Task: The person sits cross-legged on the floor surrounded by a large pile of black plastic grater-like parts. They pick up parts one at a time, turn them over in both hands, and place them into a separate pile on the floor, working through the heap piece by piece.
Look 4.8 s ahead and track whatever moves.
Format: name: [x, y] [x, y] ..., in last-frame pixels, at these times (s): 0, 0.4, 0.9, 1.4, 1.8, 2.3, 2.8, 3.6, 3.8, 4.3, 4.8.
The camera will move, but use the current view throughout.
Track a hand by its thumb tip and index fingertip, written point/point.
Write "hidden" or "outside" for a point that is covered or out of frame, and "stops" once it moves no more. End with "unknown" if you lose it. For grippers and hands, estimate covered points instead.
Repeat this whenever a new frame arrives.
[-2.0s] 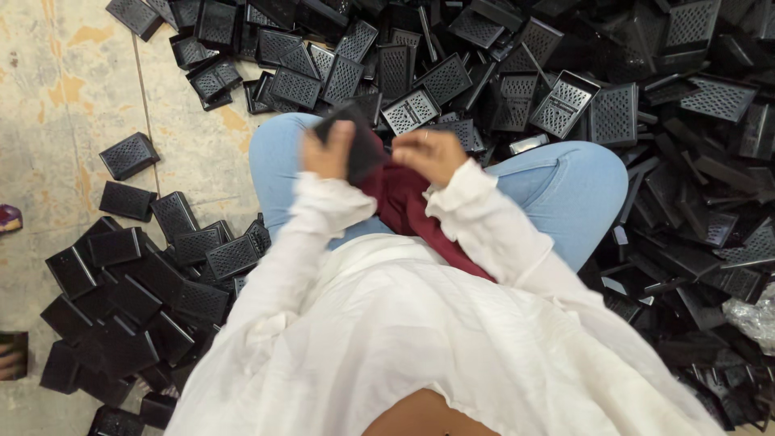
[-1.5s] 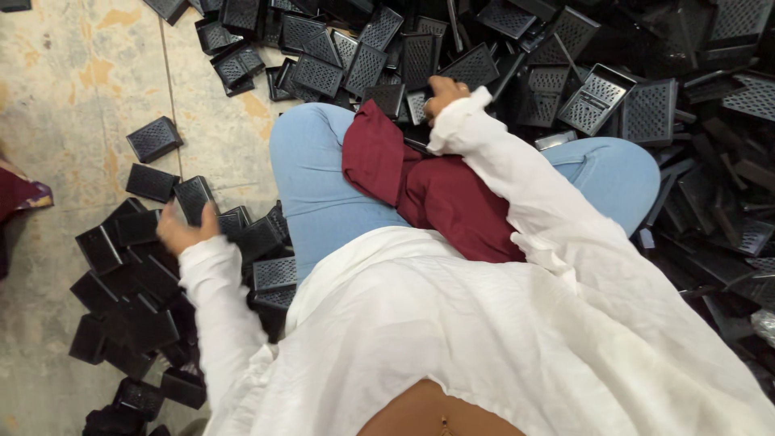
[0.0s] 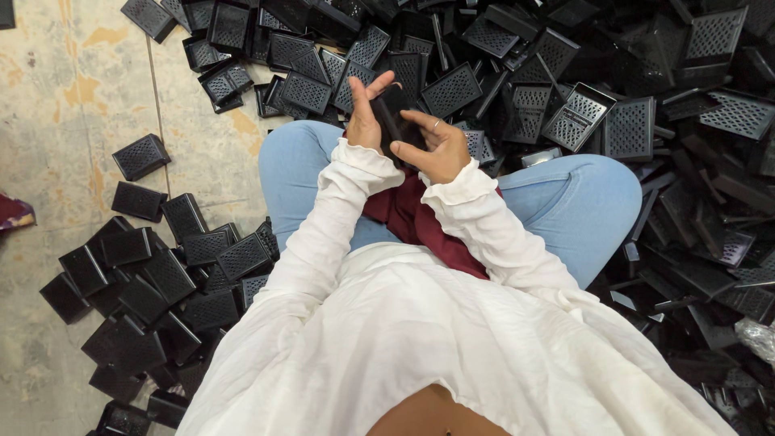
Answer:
black plastic grater box: [396, 121] [396, 126] [384, 141] [181, 235] [173, 294] stops
black plastic grater box: hidden hidden hidden hidden hidden [403, 91] [415, 119] [400, 121] [392, 123] [182, 240] [190, 258]
left hand: [346, 84]/[389, 75] [402, 105]/[393, 80] [366, 122]/[388, 108] [195, 239]/[174, 236] [361, 140]/[359, 114] [404, 122]/[393, 72] [356, 88]/[398, 74] [403, 104]/[398, 73] [392, 121]/[387, 99] [195, 232]/[166, 243] [375, 99]/[370, 75]
right hand: [396, 150]/[403, 115] [394, 160]/[400, 120] [414, 154]/[402, 143] [447, 98]/[436, 65] [479, 107]/[486, 95] [477, 180]/[475, 153] [420, 146]/[434, 106] [414, 146]/[417, 116] [420, 146]/[418, 128] [528, 108]/[549, 93] [395, 125]/[401, 115]

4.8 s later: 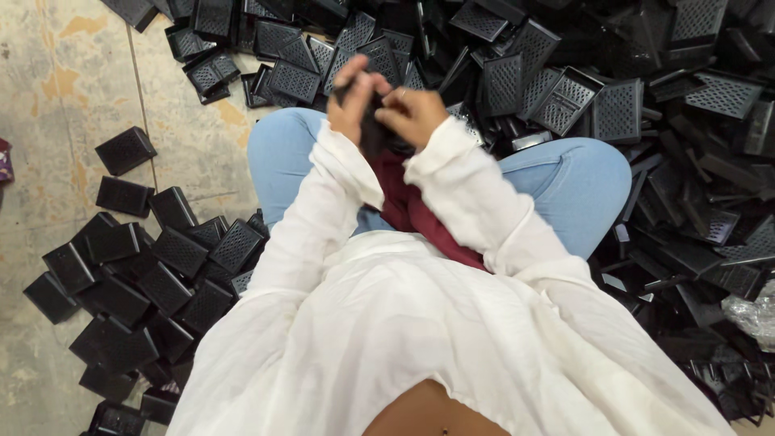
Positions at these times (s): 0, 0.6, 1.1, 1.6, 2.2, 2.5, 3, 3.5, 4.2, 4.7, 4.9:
black plastic grater box: [366, 116] [350, 114] [436, 79] [417, 92] [410, 98] [393, 107] [385, 105] [162, 185] [146, 250] [137, 299] [133, 299]
left hand: [365, 87]/[359, 63] [345, 92]/[343, 83] [426, 74]/[424, 80] [362, 49]/[414, 47] [408, 85]/[404, 54] [384, 94]/[386, 69] [394, 127]/[395, 116] [181, 187]/[173, 193] [155, 273]/[152, 282] [133, 305]/[136, 316] [133, 307]/[136, 318]
right hand: [385, 114]/[391, 103] [465, 62]/[477, 45] [429, 105]/[459, 66] [412, 130]/[426, 92] [411, 137]/[421, 97] [420, 126]/[410, 109] [419, 123]/[410, 111] [431, 51]/[433, 37] [510, 51]/[512, 50] [501, 53]/[503, 54] [500, 57]/[502, 57]

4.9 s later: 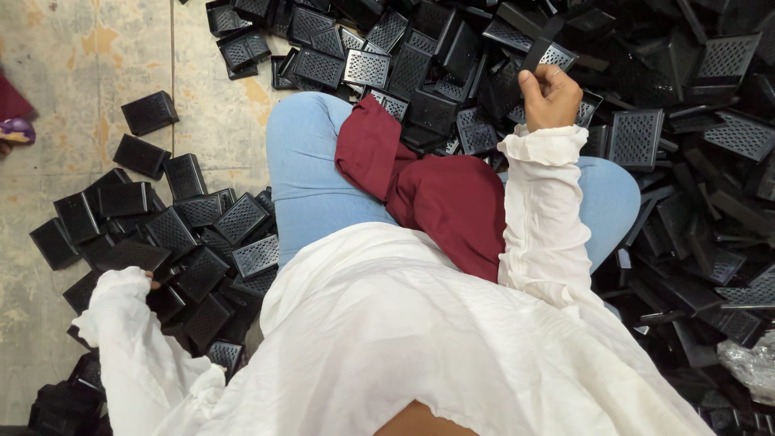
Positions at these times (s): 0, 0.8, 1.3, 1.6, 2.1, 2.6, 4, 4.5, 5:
black plastic grater box: [133, 258] [107, 259] stops
black plastic grater box: [541, 45] [409, 204] [481, 153] [434, 144] [414, 144] [343, 163] [106, 311] stops
black plastic grater tray: hidden hidden hidden hidden hidden [467, 135] [451, 101] [397, 103] [407, 102]
black perforated grater plate: hidden hidden hidden hidden hidden hidden [494, 99] [447, 109] [430, 117]
left hand: [131, 268]/[133, 279] [383, 221]/[365, 212] [307, 209]/[304, 192] [396, 188]/[376, 137] [409, 155]/[404, 130] [314, 160]/[313, 144] [446, 106]/[438, 87] [407, 91]/[409, 77] [393, 82]/[425, 84]
right hand: [525, 72]/[526, 72] [430, 232]/[376, 171] [486, 194]/[477, 129] [418, 177]/[445, 110] [436, 144]/[432, 113] [383, 168]/[383, 144] [504, 123]/[513, 113] [456, 134]/[463, 124] [423, 150]/[442, 120]

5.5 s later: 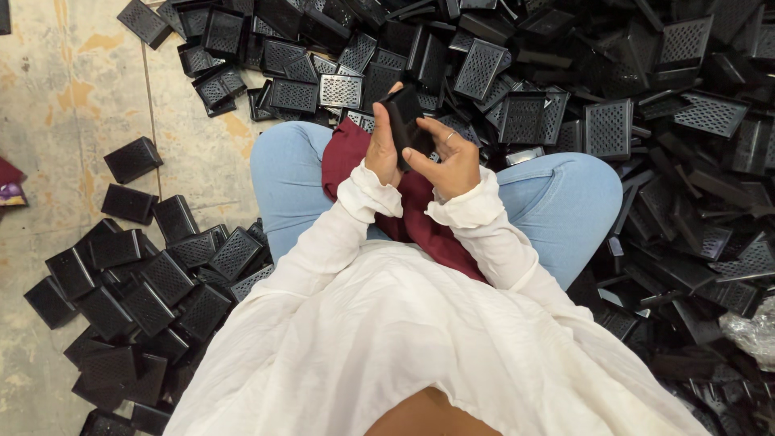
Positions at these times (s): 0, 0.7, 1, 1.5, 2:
black plastic grater tray: [400, 126] [398, 140] [394, 133] [392, 121] [141, 297]
black perforated grater plate: [411, 124] [408, 138] [400, 133] [392, 121] [140, 297]
left hand: [370, 108]/[400, 84] [369, 124]/[391, 103] [393, 119]/[388, 103] [389, 139]/[379, 120] [174, 294]/[144, 297]
right hand: [408, 154]/[420, 120] [408, 167]/[417, 132] [403, 167]/[409, 132] [416, 154]/[416, 135] [416, 127]/[414, 99]

